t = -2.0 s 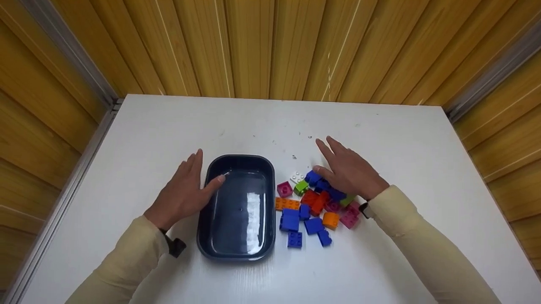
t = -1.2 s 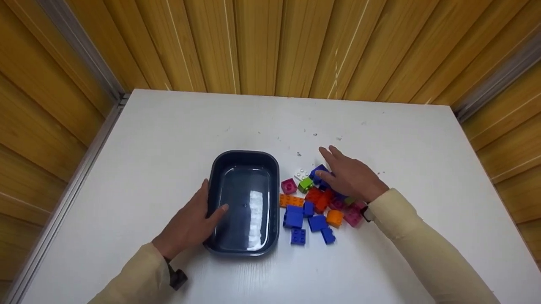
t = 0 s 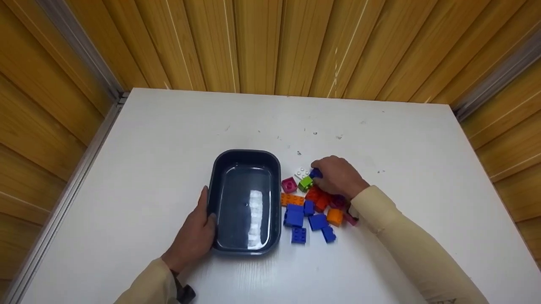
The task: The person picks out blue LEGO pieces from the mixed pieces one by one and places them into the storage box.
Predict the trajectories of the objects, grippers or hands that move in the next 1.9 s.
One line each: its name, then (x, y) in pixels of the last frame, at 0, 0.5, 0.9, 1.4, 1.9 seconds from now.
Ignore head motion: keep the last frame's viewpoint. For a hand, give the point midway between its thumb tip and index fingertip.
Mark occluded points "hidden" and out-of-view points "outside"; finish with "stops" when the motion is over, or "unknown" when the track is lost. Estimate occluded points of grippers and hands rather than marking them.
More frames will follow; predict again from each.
right hand: (317, 178) (318, 178) (320, 174) (323, 170) (323, 168)

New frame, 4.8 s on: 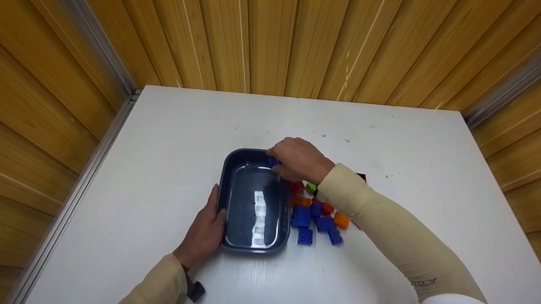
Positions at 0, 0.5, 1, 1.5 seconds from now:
tall blue square LEGO brick: (274, 161) (261, 163) (249, 166) (242, 167)
right hand: (275, 168) (264, 170) (253, 173) (245, 172)

